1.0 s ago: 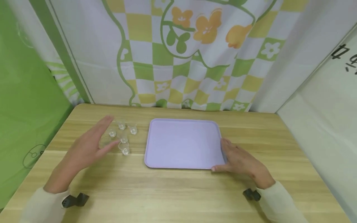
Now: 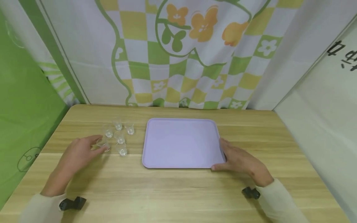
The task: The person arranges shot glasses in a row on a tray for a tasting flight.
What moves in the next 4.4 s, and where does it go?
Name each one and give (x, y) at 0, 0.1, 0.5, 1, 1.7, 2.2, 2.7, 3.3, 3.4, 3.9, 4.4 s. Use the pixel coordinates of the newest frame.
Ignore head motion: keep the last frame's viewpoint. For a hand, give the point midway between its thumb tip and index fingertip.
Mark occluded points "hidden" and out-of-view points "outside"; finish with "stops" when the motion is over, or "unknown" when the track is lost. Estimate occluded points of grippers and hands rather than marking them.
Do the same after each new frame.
clear shot glass: (104, 146) (104, 147) (103, 146) (106, 133) (155, 131) (180, 130) (197, 131) (206, 132) (207, 133) (209, 135) (208, 138)
left hand: (109, 140) (109, 141) (109, 141) (113, 131) (161, 132) (187, 133) (204, 133) (212, 133) (213, 133) (215, 134) (213, 130)

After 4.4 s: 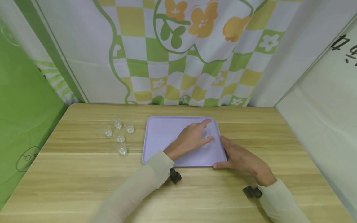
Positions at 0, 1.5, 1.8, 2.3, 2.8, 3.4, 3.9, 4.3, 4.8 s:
clear shot glass: (122, 149) (122, 149) (122, 149) (122, 149) (121, 147) (122, 147) (127, 144) (138, 138) (156, 133)
left hand: (214, 128) (153, 137) (140, 141) (129, 144) (128, 144) (127, 144) (133, 140) (145, 137) (164, 134)

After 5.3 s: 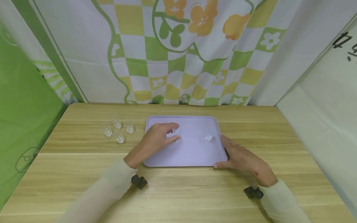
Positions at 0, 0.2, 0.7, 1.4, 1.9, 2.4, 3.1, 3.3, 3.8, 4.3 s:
clear shot glass: (174, 131) (182, 131) (191, 131) (197, 132) (199, 132) (199, 133) (199, 136) stops
left hand: (182, 132) (189, 131) (199, 131) (204, 130) (206, 131) (207, 131) (207, 130) (205, 130) (196, 131) (175, 131)

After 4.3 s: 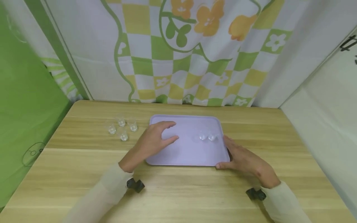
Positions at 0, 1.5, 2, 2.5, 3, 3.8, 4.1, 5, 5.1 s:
clear shot glass: (123, 136) (123, 136) (123, 134) (122, 134) (122, 134) (124, 134) (127, 133) (148, 132) (151, 132)
left hand: (179, 130) (126, 130) (126, 129) (126, 130) (127, 131) (129, 132) (131, 132) (153, 131) (156, 132)

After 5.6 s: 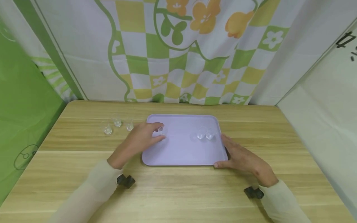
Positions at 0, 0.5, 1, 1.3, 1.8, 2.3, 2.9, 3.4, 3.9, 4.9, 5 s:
clear shot glass: (161, 131) (175, 132) (183, 133) (187, 133) (190, 133) stops
left hand: (167, 131) (180, 132) (189, 133) (193, 132) (196, 132) (196, 131) (197, 131) (193, 132) (177, 133) (136, 125) (132, 124)

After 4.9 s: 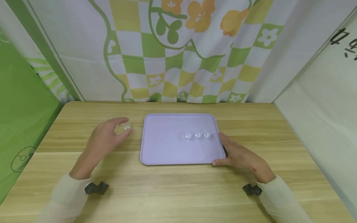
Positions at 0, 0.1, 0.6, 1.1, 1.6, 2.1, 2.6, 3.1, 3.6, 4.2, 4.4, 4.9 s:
clear shot glass: (105, 129) (105, 129) (105, 129) (105, 129) (104, 129) (103, 128) (103, 129) (103, 129) (109, 127) (123, 127) (129, 129) (143, 133)
left hand: (133, 124) (129, 124) (111, 121) (107, 122) (106, 126) (107, 126) (108, 126) (108, 126) (113, 126) (128, 128) (133, 130) (147, 133)

